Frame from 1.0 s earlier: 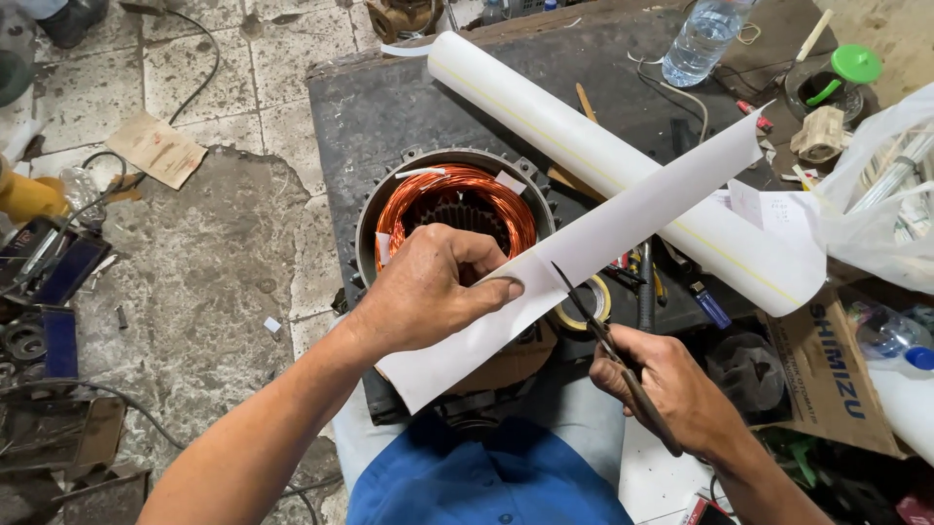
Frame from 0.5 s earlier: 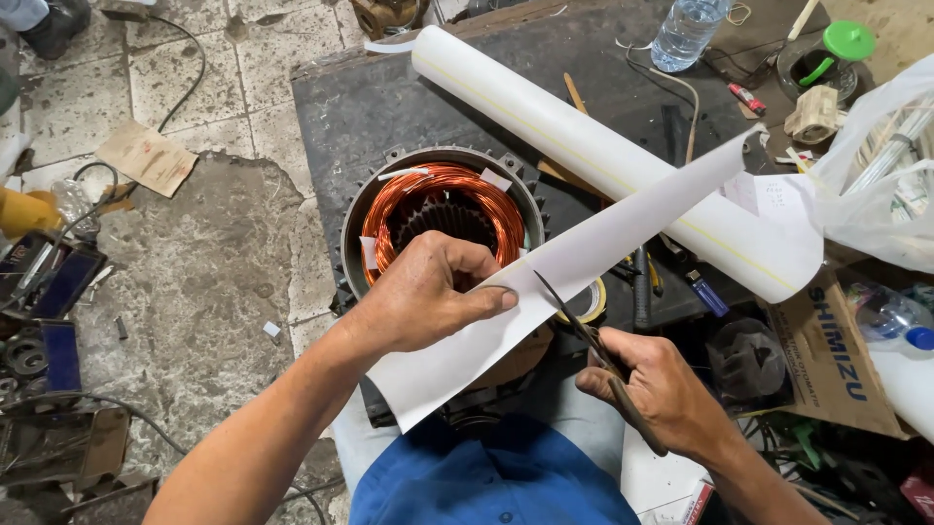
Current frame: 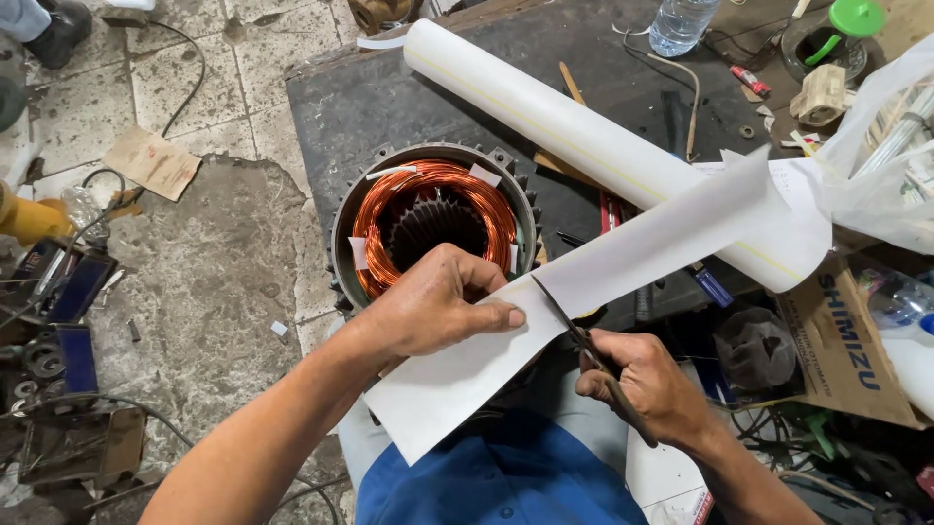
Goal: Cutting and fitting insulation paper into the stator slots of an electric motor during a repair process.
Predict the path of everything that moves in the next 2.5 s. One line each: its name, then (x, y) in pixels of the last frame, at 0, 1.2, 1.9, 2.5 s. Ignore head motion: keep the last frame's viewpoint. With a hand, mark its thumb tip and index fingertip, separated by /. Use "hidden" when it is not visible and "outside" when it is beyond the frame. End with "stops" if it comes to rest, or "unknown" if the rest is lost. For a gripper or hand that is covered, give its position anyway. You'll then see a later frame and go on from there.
white insulation paper strip: (552, 299) (466, 229) (474, 212) (543, 183)
dark metal scissors: (591, 351) (591, 239) (589, 221) (648, 186)
left hand: (528, 321)/(498, 330) (472, 175)/(462, 170) (470, 153)/(456, 171) (497, 133)/(477, 152)
right hand: (579, 382)/(597, 386) (580, 260)/(607, 260) (592, 245)/(609, 230) (585, 218)/(620, 207)

